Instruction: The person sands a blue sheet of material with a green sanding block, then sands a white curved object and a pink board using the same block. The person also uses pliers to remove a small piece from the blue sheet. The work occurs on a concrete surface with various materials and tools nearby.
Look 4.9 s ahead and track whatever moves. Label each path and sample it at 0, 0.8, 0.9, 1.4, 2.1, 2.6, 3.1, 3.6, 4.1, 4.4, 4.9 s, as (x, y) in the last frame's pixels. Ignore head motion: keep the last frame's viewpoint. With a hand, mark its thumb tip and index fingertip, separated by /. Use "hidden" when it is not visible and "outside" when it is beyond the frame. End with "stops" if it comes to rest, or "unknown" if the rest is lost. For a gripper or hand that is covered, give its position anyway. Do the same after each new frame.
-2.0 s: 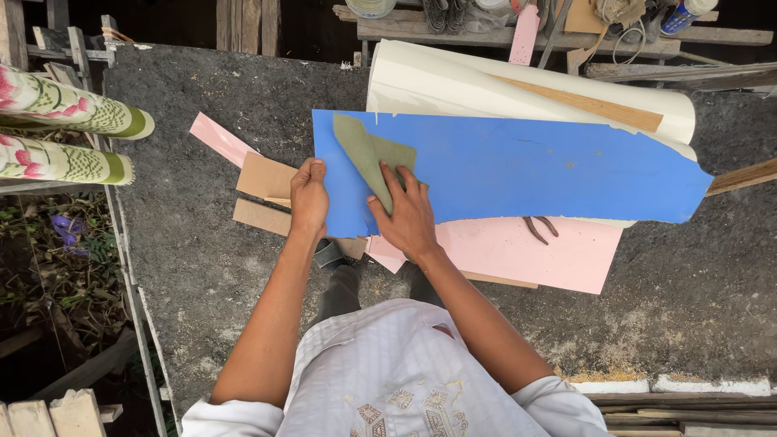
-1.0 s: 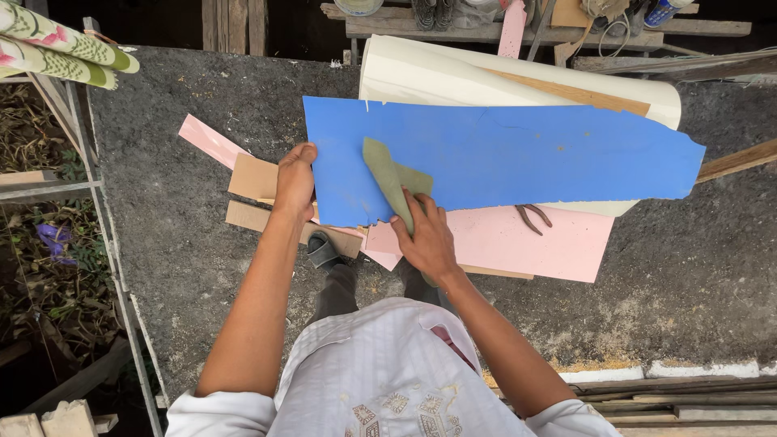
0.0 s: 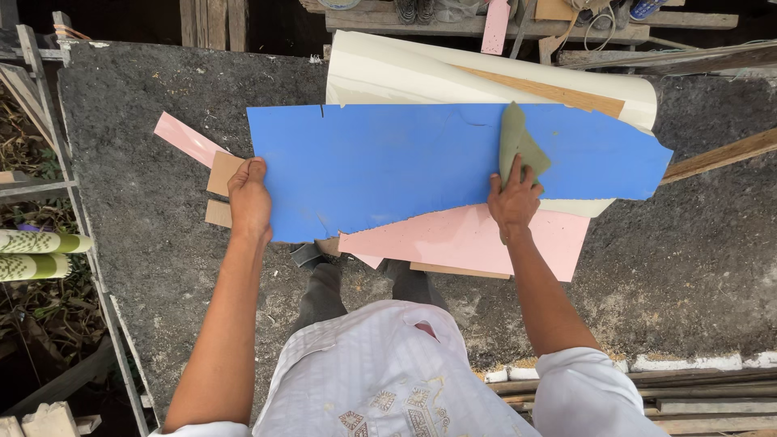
long blue sheet: (452, 157) (437, 159) (437, 158) (448, 149) (445, 166) (445, 166) (450, 170) (450, 167) (460, 173) stops
green sandpaper sheet: (517, 152) (567, 141) (568, 146) (345, 155) (312, 138) (314, 180) (318, 171) (309, 213) (324, 213) (326, 218) (325, 222)
left hand: (258, 159)/(278, 167) (240, 155)/(258, 167) (240, 156)/(259, 164) (254, 152)/(271, 159) (263, 176)/(273, 171) (265, 163)/(280, 165) (263, 162)/(279, 163) (253, 155)/(271, 156) (262, 159)/(280, 161) stops
right hand: (494, 179)/(517, 157) (537, 157)/(563, 143) (541, 160)/(569, 147) (348, 176)/(354, 147) (301, 156)/(308, 125) (302, 196)/(311, 176) (302, 184)/(310, 161) (308, 222)/(315, 202) (319, 227)/(330, 204) (318, 230)/(329, 219) (311, 226)/(322, 212)

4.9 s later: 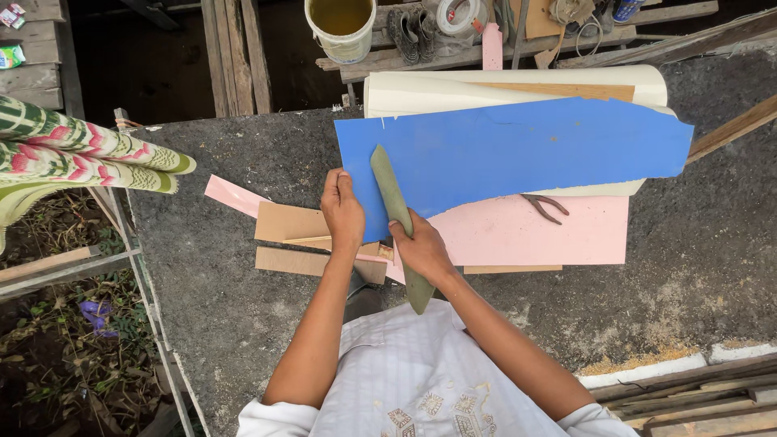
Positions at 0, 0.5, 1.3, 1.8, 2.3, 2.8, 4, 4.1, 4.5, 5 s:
long blue sheet: (510, 151) (507, 141) (516, 127) (514, 140) (520, 154) (527, 154) (517, 168) (512, 169) (517, 175) (512, 162)
green sandpaper sheet: (398, 216) (375, 217) (566, 130) (584, 132) (441, 182) (389, 170) (366, 158) (389, 147) (434, 150) (366, 176)
left hand: (341, 173)/(352, 173) (340, 172)/(352, 173) (344, 149)/(356, 153) (346, 163)/(352, 166) (355, 187)/(362, 188) (362, 176)/(368, 175) (357, 178)/(362, 162) (357, 176)/(360, 159) (352, 176)/(356, 159) (350, 176)/(359, 163)
right hand: (389, 218)/(392, 209) (371, 223)/(372, 208) (560, 145)/(574, 126) (574, 147)/(590, 134) (437, 192)/(435, 179) (398, 182)/(401, 159) (389, 185)/(389, 155) (395, 175)/(398, 149) (414, 158)/(421, 135) (380, 205)/(381, 174)

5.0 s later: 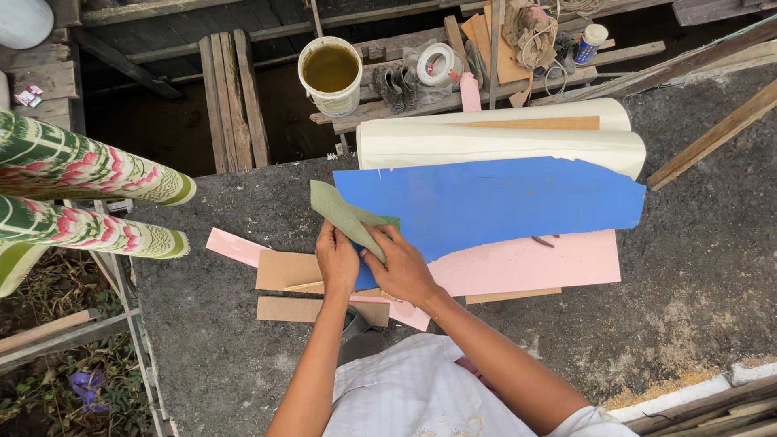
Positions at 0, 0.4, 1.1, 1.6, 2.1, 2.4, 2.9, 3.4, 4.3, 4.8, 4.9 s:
long blue sheet: (488, 203) (493, 212) (494, 210) (496, 218) (491, 213) (493, 210) (487, 209) (487, 201) (481, 211) stops
green sandpaper sheet: (354, 223) (381, 234) (384, 236) (389, 256) (372, 276) (376, 278) (399, 241) (358, 216) (367, 236) (393, 215) (365, 218)
left hand: (339, 225)/(347, 213) (354, 227)/(355, 210) (355, 212)/(367, 214) (357, 218)/(370, 215) (351, 223)/(362, 212) (350, 222)/(360, 211) (345, 214)/(357, 209) (346, 216)/(355, 207) (347, 234)/(352, 223) (331, 233)/(334, 218) (331, 232)/(334, 219)
right hand: (369, 249)/(368, 221) (372, 237)/(373, 231) (377, 244)/(380, 231) (380, 246)/(376, 239) (375, 274)/(375, 255) (378, 283)/(380, 263) (387, 251)/(389, 243) (368, 227)/(373, 201) (364, 243)/(361, 230) (392, 232)/(395, 217) (381, 244)/(383, 222)

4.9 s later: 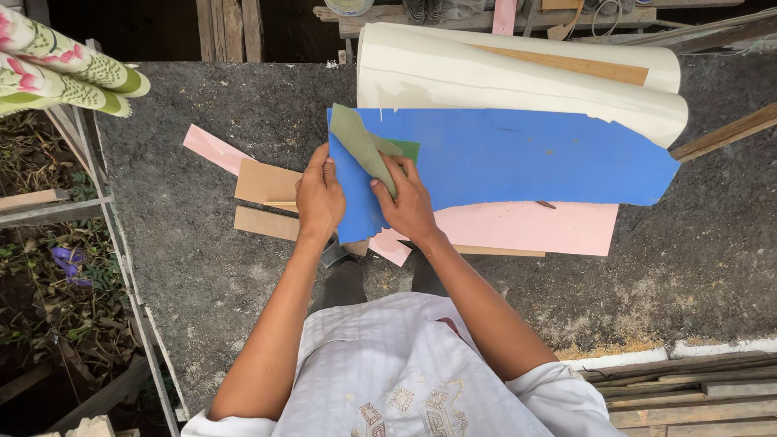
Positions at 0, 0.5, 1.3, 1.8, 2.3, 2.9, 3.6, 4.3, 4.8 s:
long blue sheet: (498, 157) (503, 138) (472, 142) (474, 128) (465, 133) (472, 149) (470, 145) (462, 143) (464, 140)
green sandpaper sheet: (369, 149) (519, 136) (631, 146) (527, 217) (488, 223) (448, 221) (421, 246) (404, 243) (554, 242)
left hand: (328, 162)/(332, 146) (333, 144)/(334, 133) (317, 141)/(318, 133) (311, 121)/(315, 114) (316, 113)/(308, 99) (320, 94)/(318, 115) (316, 108)/(316, 98) (307, 104)/(313, 94) (311, 107)/(308, 92)
right hand: (382, 181)/(388, 156) (521, 150)/(525, 126) (628, 153)/(647, 136) (526, 225)/(528, 200) (470, 239)/(481, 210) (426, 230)/(425, 202) (422, 259)/(408, 232) (402, 251)/(377, 227) (530, 261)/(549, 235)

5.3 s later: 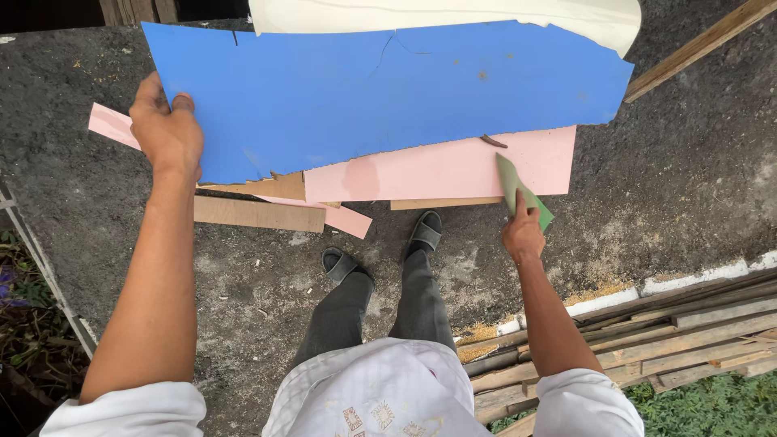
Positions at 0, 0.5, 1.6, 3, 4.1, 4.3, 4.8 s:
long blue sheet: (388, 91) (390, 87) (366, 125) (397, 155) (381, 52) stops
green sandpaper sheet: (520, 194) (565, 173) (421, 12) outside stops
rusty pliers: (493, 141) (493, 141) (493, 141) (493, 141) (493, 141) (493, 141) (473, 130)
left hand: (183, 94)/(169, 70) (189, 120)/(172, 89) (171, 177)/(152, 156) (186, 176)/(172, 156) (164, 117)/(145, 88) stops
right hand: (516, 222)/(524, 193) (562, 198)/(579, 178) (471, 29)/outside (540, 181)/(531, 179) (531, 92)/(531, 91) (505, 118)/(511, 108) (494, 133)/(497, 124)

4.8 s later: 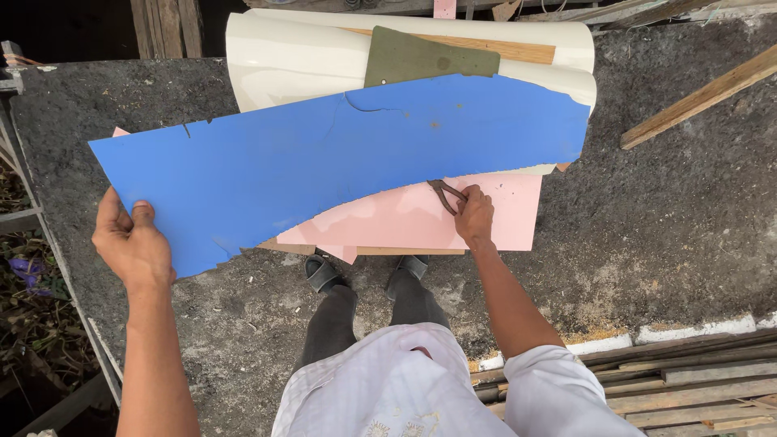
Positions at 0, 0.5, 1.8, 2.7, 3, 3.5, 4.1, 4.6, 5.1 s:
long blue sheet: (346, 146) (347, 154) (355, 164) (364, 195) (378, 212) (478, 241) (692, 189) (773, 139) (760, 103)
rusty pliers: (447, 195) (440, 222) (460, 201) (462, 251) (463, 276) (541, 293) (715, 242) outside outside
left hand: (143, 202)/(126, 179) (148, 196)/(134, 174) (150, 198)/(145, 177) (131, 230)/(118, 204) (128, 231)/(122, 207) (238, 274)/(235, 252) (460, 278)/(452, 258) (504, 256)/(496, 242) (550, 263)/(547, 256)
right hand: (462, 204)/(466, 197) (438, 237)/(443, 247) (461, 218)/(465, 223) (448, 270)/(451, 270) (450, 300)/(454, 300) (526, 313)/(527, 312) (698, 264)/(700, 263) (771, 223)/(773, 221) outside

